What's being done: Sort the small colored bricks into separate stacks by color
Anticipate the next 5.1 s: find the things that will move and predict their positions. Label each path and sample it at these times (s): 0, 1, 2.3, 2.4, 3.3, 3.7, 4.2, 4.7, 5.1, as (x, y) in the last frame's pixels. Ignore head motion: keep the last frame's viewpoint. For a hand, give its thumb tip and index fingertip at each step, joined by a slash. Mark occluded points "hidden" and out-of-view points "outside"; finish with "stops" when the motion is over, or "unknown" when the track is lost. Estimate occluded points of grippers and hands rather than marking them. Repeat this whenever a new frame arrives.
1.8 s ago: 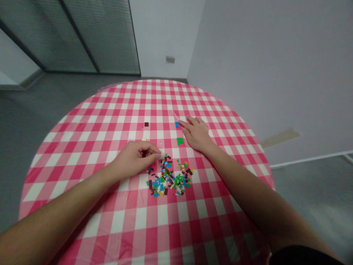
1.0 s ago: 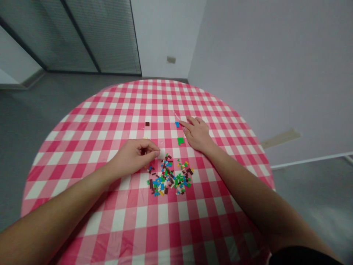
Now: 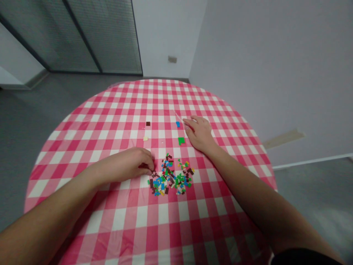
small blue brick: (155, 163) (163, 152) (183, 127) (182, 127) (180, 125) stops
left hand: (152, 171)/(154, 178) (161, 153)/(160, 154) (161, 153)/(161, 155) (160, 153)/(162, 155) (160, 152)/(161, 155) (160, 152)/(161, 155) (159, 152)/(160, 154) (160, 164)/(165, 169) (157, 181)/(157, 188)
right hand: (186, 125)/(183, 119) (165, 155)/(164, 155) (184, 130)/(180, 129) (184, 130)/(180, 129) (184, 127)/(179, 125) stops

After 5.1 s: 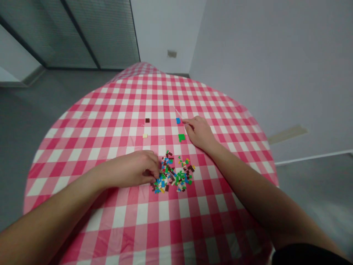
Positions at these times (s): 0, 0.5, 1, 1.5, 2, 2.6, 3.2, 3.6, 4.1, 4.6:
small blue brick: hidden hidden hidden (161, 161) (164, 151) (187, 125) (182, 120) stops
left hand: (157, 178)/(157, 185) (155, 181)/(152, 188) (154, 181)/(150, 188) (161, 164)/(156, 165) (165, 153)/(156, 149) (163, 153)/(161, 155) (164, 155)/(160, 158) stops
right hand: (186, 124)/(181, 121) (187, 124)/(181, 121) (186, 124)/(181, 121) (176, 135)/(174, 137) (165, 153)/(161, 154) (187, 126)/(186, 126) (186, 125)/(181, 120) stops

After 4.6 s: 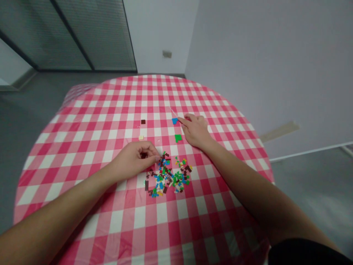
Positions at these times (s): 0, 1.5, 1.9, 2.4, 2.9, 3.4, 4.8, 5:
small blue brick: hidden hidden hidden (162, 158) (182, 125) (180, 125) stops
left hand: (162, 158)/(157, 160) (157, 165)/(160, 171) (158, 164)/(159, 171) (162, 159)/(161, 164) (160, 158)/(160, 164) (159, 159)/(160, 165) stops
right hand: (183, 124)/(178, 118) (169, 167)/(170, 169) (171, 165)/(172, 169) (163, 160)/(165, 162) (185, 125)/(183, 129) (183, 126)/(179, 125) (182, 125)/(176, 123) (182, 125)/(176, 123)

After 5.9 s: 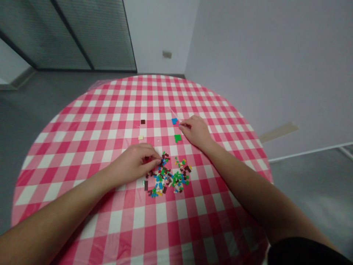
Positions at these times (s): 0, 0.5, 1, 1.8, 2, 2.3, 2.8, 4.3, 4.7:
left hand: (160, 160)/(158, 166) (160, 160)/(158, 167) (159, 160)/(158, 166) (159, 159)/(158, 165) (159, 158)/(158, 165) (155, 159)/(159, 164) (158, 164)/(162, 167) (154, 177)/(151, 181) (155, 178)/(153, 185)
right hand: (180, 125)/(178, 126) (181, 125)/(178, 126) (181, 125)/(176, 123) (180, 126)/(175, 124) (180, 126)/(175, 124) (179, 129)/(174, 128) (174, 160)/(171, 162) (186, 179)/(185, 182) (186, 180)/(185, 182)

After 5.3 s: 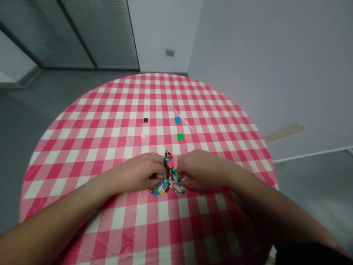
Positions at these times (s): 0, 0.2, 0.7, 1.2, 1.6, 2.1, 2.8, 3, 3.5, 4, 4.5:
small blue brick: hidden hidden hidden (162, 152) (162, 147) (162, 149) (186, 123) (184, 123) (183, 121) stops
left hand: (161, 178)/(163, 185) (160, 178)/(161, 185) (161, 178)/(164, 183) (164, 152)/(164, 152) (164, 150)/(157, 139) (166, 150)/(161, 139) (162, 148)/(162, 146) (162, 148)/(161, 146) (160, 148)/(162, 146) (161, 149)/(162, 148) (161, 149)/(163, 149)
right hand: (184, 180)/(188, 182) (186, 178)/(188, 181) (185, 175)/(186, 179) (166, 150)/(165, 150) (163, 151)/(161, 149) (163, 151)/(162, 152) (187, 124)/(186, 123) (188, 125)/(184, 123) (186, 123)/(182, 121) stops

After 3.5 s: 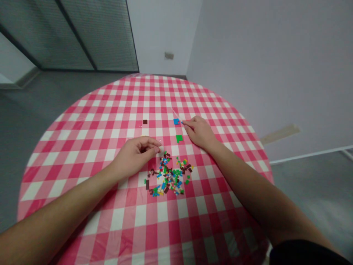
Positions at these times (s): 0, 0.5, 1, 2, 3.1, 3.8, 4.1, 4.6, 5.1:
left hand: (159, 150)/(161, 147) (160, 150)/(162, 149) (160, 150)/(162, 150) (161, 152)/(163, 153) stops
right hand: (185, 125)/(180, 122) (184, 124)/(180, 121) (186, 124)/(182, 120) (185, 124)/(180, 122) (183, 124)/(179, 122) (182, 124)/(178, 122) (182, 124)/(178, 122) (180, 126)/(176, 125) (178, 128)/(174, 125)

